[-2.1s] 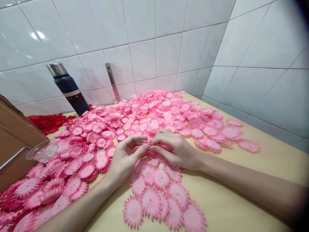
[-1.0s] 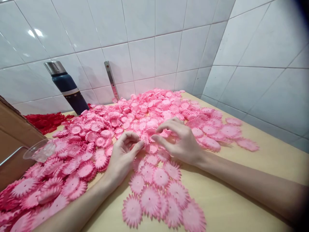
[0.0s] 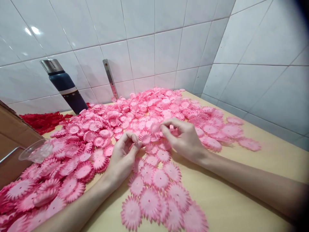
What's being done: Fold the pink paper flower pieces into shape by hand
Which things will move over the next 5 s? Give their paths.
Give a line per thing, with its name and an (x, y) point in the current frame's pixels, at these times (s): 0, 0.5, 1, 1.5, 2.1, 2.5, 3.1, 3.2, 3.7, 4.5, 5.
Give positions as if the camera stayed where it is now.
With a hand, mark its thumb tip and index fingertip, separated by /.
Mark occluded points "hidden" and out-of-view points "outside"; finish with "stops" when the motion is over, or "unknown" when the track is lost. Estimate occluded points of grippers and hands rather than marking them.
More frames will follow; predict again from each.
small stack of pink flower pieces: (143, 139) (146, 142) (146, 141) (147, 141) (144, 139) (146, 143) (147, 143) (148, 142) (148, 144) (145, 140) hidden
left hand: (142, 141)/(137, 145) (148, 144)/(141, 144) (150, 147)/(143, 143) (149, 146)/(144, 142) (147, 144)/(138, 145) (149, 145)/(142, 145) (150, 147)/(145, 146) (150, 147)/(145, 146) (148, 146)/(143, 146) (144, 142)/(136, 146) (149, 148)/(150, 143)
right hand: (162, 127)/(160, 131) (150, 147)/(150, 147) (151, 145)/(149, 147) (153, 145)/(150, 149) (164, 126)/(162, 130) (151, 144)/(152, 145) (152, 147)/(150, 148) (152, 147)/(150, 148) (154, 144)/(151, 147) (164, 131)/(162, 134) (159, 128)/(166, 139)

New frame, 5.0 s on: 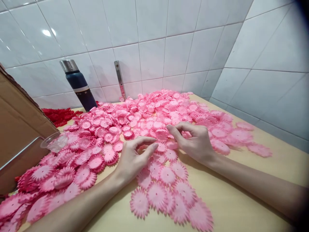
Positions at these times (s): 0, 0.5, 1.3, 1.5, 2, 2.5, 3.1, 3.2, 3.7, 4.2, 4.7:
pink paper flower piece: hidden (130, 135) (134, 133) (135, 139) (155, 141) (155, 140) (155, 139) hidden hidden hidden hidden
cupped pink paper flower stack: hidden hidden hidden hidden hidden hidden hidden hidden (100, 121) (108, 113) (159, 133)
left hand: (158, 146)/(158, 142) (123, 132)/(126, 117) (130, 128)/(132, 124) (132, 129)/(135, 126) (153, 139)/(148, 134) (152, 137)/(146, 138) (151, 137)/(157, 134) (149, 130)/(153, 127) (101, 122)/(101, 121) (112, 113)/(109, 113) (159, 131)/(160, 130)
right hand: (168, 128)/(174, 139) (167, 131)/(175, 145) (166, 133)/(175, 145) (165, 134)/(171, 145) (162, 147)/(159, 145) (162, 146)/(158, 142) (161, 147)/(158, 141) (161, 147)/(158, 143) (162, 144)/(161, 144) (162, 144)/(160, 145) (162, 140)/(160, 137)

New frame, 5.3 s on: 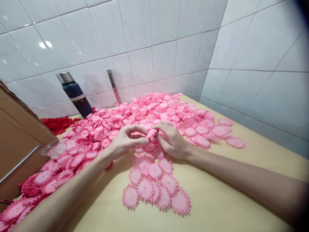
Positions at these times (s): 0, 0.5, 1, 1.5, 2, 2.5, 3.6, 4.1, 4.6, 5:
cupped pink paper flower stack: (152, 135) (149, 136) (147, 141) (143, 141) (147, 138) (147, 140) (146, 141) (146, 142) stops
left hand: (149, 142)/(148, 136) (152, 142)/(150, 131) (146, 141)/(145, 137) (143, 139)/(144, 139) (150, 146)/(146, 132) (148, 145)/(148, 139) (151, 149)/(151, 145) (150, 151)/(147, 135) (151, 153)/(150, 137) (152, 154)/(151, 137)
right hand: (155, 134)/(150, 135) (152, 134)/(151, 133) (151, 139)/(151, 141) (149, 149)/(145, 143) (151, 142)/(150, 144) (153, 142)/(151, 146) (152, 142)/(151, 146) (152, 140)/(150, 143) (150, 144)/(149, 146) (150, 145)/(148, 146)

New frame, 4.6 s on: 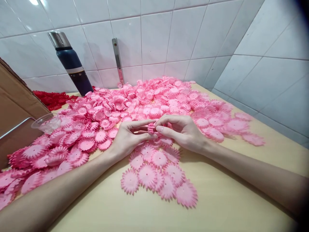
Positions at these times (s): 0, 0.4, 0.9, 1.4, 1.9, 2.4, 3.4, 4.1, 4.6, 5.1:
cupped pink paper flower stack: (152, 128) (152, 129) (152, 130) (152, 131) (153, 130) (152, 130) (153, 129) (147, 122) (111, 83) hidden
left hand: (157, 139)/(157, 121) (157, 140)/(158, 121) (158, 141)/(159, 122) (159, 141)/(159, 122) (159, 141)/(159, 122) (159, 142)/(159, 122) (157, 139)/(156, 122) (154, 129)/(153, 121) (119, 92)/(113, 80) (95, 121)/(98, 114)

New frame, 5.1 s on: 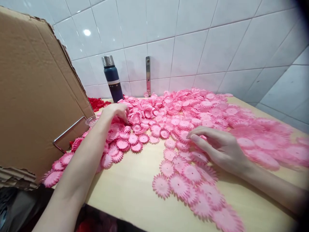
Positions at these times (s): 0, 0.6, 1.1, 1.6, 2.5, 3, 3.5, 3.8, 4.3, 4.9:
cupped pink paper flower stack: hidden hidden hidden hidden hidden hidden hidden hidden (137, 107) (149, 109)
left hand: (127, 123)/(129, 117) (131, 103)/(130, 100) (146, 101)/(151, 93) unknown

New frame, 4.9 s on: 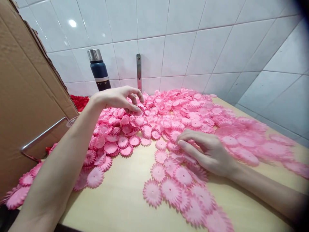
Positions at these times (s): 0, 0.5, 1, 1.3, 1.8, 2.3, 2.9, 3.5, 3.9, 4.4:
cupped pink paper flower stack: (140, 109) (178, 126) (181, 142) (185, 136) (176, 135) (175, 138) (175, 139) (177, 138) stops
left hand: (141, 113)/(144, 106) (180, 127)/(178, 124) (184, 142)/(177, 141) (187, 141)/(178, 132) (177, 142)/(171, 133) (179, 143)/(174, 137) (180, 149)/(176, 134) (182, 152)/(178, 131) (179, 146)/(177, 135) (179, 148)/(175, 129)
right hand: (182, 144)/(179, 148) (182, 137)/(181, 129) (184, 135)/(179, 138) (188, 132)/(182, 133) (184, 137)/(180, 138) (180, 145)/(177, 144) (183, 143)/(179, 144) (181, 143)/(178, 145) (182, 139)/(178, 140) (182, 140)/(177, 140)

